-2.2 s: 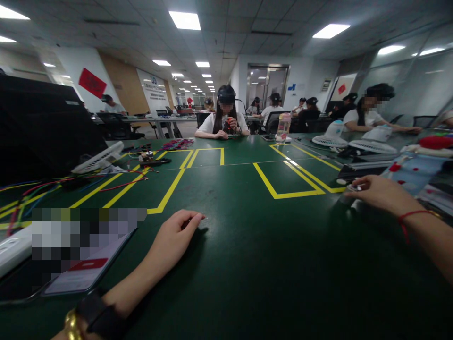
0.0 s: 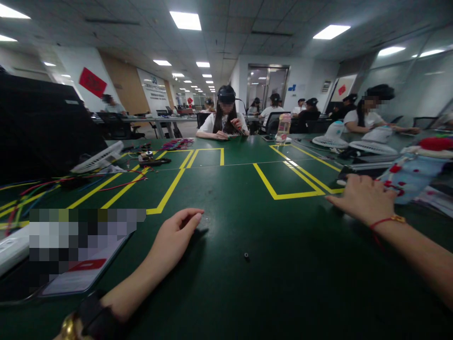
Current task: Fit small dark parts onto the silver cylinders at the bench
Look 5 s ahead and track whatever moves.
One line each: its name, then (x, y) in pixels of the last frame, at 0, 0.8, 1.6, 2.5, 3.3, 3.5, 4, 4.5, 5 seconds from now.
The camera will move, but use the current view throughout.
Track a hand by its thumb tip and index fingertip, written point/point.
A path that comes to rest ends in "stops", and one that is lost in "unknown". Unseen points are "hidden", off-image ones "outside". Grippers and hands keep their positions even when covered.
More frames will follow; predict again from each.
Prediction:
silver metal cylinder: hidden (345, 199) (345, 199) (251, 249) (261, 246) (261, 246) (270, 237) (316, 215) (345, 201)
left hand: (202, 214)/(204, 212) (204, 217)/(207, 217) (205, 217)/(206, 218) (205, 217)/(207, 218) (245, 248)/(244, 245) (247, 259)/(247, 255) (243, 253)/(243, 243) (204, 214)/(206, 217) (204, 214)/(205, 219)
right hand: (325, 192)/(344, 180) (347, 183)/(352, 189) unknown

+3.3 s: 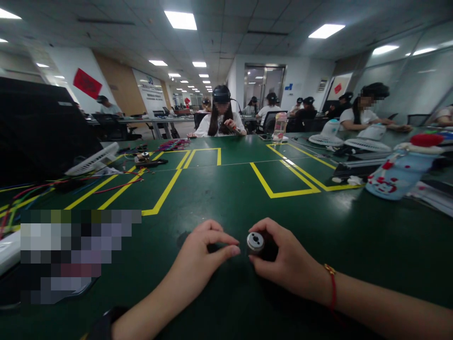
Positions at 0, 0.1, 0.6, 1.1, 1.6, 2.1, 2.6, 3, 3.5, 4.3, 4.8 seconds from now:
silver metal cylinder: (256, 243) (256, 243) (264, 234) (310, 212) (340, 197) (340, 197) (340, 197) (340, 197) (336, 199) (243, 244) (255, 240)
small dark ring-shaped part: (239, 246) (244, 254) (242, 257) (242, 257) hidden hidden hidden hidden hidden (245, 239) (243, 251)
left hand: (240, 245)/(240, 243) (243, 257)/(243, 253) (238, 251)/(239, 240) (200, 213)/(202, 216) (200, 213)/(202, 218) (200, 213)/(203, 219) (201, 214)/(203, 219) (201, 215)/(203, 219) (201, 215)/(204, 219) (230, 232)/(237, 228) (240, 252)/(243, 250)
right hand: (255, 259)/(252, 239) (255, 260)/(252, 237) (265, 242)/(265, 224) (316, 194)/(327, 181) (294, 199)/(291, 200) (342, 185)/(343, 186) (342, 184)/(347, 186) (340, 186)/(348, 186) (334, 190)/(340, 185) (248, 267)/(244, 223) (257, 256)/(251, 238)

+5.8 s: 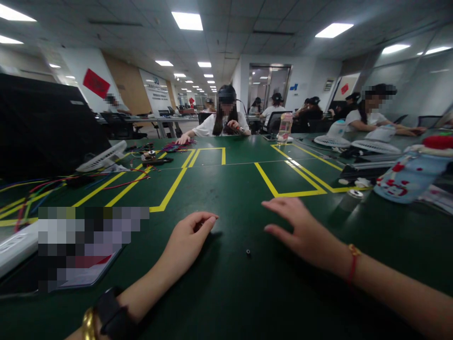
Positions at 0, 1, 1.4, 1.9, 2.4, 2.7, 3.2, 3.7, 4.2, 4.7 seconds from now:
silver metal cylinder: (351, 200) (351, 200) (351, 200) (351, 200) (283, 210) (251, 241) (262, 238) (289, 209) (344, 201) (344, 201)
small dark ring-shaped part: (248, 252) hidden hidden hidden hidden (251, 236) (243, 227) (247, 252) (247, 252) hidden
left hand: (215, 217)/(218, 218) (216, 220)/(219, 223) (216, 220)/(218, 223) (216, 220)/(219, 224) (218, 219)/(221, 224) (221, 221)/(224, 223) (244, 231)/(244, 229) (228, 229)/(230, 223) (209, 212)/(211, 214) (208, 213)/(211, 215)
right hand: (275, 226)/(270, 208) (351, 183)/(359, 186) (352, 187)/(359, 188) (355, 192)/(354, 189) (295, 210)/(288, 197) (257, 258)/(246, 228) (261, 252)/(254, 230) (287, 218)/(289, 207) (293, 210)/(291, 191) (315, 191)/(308, 185)

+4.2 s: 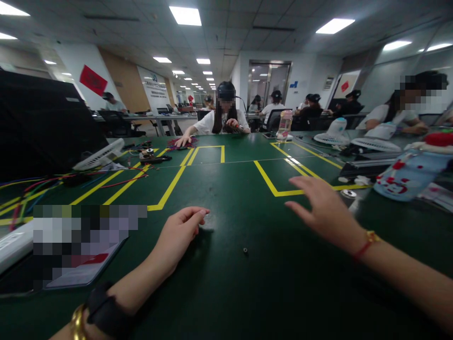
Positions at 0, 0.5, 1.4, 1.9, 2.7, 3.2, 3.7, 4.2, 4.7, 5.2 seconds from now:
silver metal cylinder: (348, 196) (348, 196) (348, 196) (348, 196) (249, 238) (251, 238) (258, 237) (337, 199) stops
small dark ring-shaped part: (246, 250) hidden hidden hidden (250, 233) (249, 242) (248, 249) (246, 253) hidden hidden
left hand: (207, 211)/(209, 213) (207, 212)/(209, 214) (208, 213)/(210, 215) (207, 213)/(210, 215) (216, 217)/(219, 215) (249, 226)/(252, 229) (245, 251)/(249, 249) (206, 210)/(208, 214) (207, 212)/(210, 216) (207, 213)/(211, 217)
right hand: (292, 209)/(290, 189) (315, 189)/(308, 184) (350, 187)/(346, 182) (347, 189)/(343, 179) (256, 256)/(245, 218) (253, 257)/(243, 231) (259, 254)/(252, 234) (327, 196)/(338, 193) (258, 245)/(247, 247) (343, 185)/(345, 188)

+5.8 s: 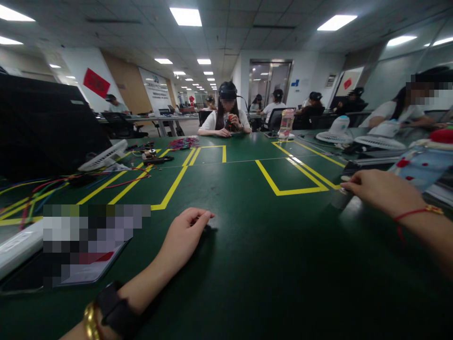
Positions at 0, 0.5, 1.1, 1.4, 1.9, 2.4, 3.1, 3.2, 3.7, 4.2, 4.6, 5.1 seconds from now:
silver metal cylinder: (342, 198) (311, 213) (252, 240) (257, 239) (264, 236) (306, 216) (342, 198) (342, 198) (342, 198) (342, 200) (264, 229) (252, 243)
small dark ring-shaped part: hidden hidden (252, 234) (247, 225) (248, 251) (248, 251) hidden hidden hidden hidden hidden (253, 236)
left hand: (210, 212)/(214, 217) (211, 212)/(215, 217) (241, 229)/(249, 227) (246, 229)/(249, 227) (244, 247)/(247, 239) (209, 209)/(214, 214) (209, 209)/(214, 215) (210, 210)/(214, 215) (210, 210)/(215, 216) (210, 211)/(215, 216) (211, 212)/(216, 216) (249, 234)/(258, 232)

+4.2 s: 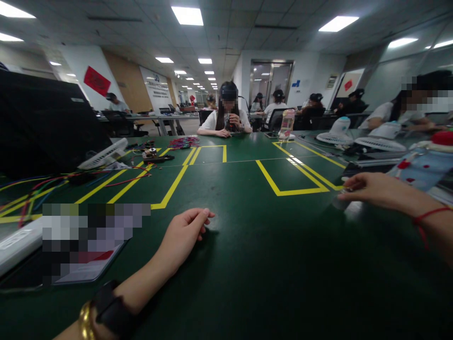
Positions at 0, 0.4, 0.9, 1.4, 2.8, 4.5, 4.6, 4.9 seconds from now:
silver metal cylinder: (342, 201) (264, 230) (252, 243) (260, 241) (353, 199) stops
small dark ring-shaped part: hidden hidden (253, 237) (248, 248) hidden hidden hidden hidden
left hand: (210, 211)/(215, 216) (211, 212)/(216, 216) (249, 235)/(258, 233) (247, 249)/(251, 248) (214, 211)/(217, 216) stops
right hand: (340, 189)/(346, 186) (277, 229)/(265, 212) (256, 262)/(249, 225) (263, 259)/(254, 234) (252, 259)/(244, 253) unknown

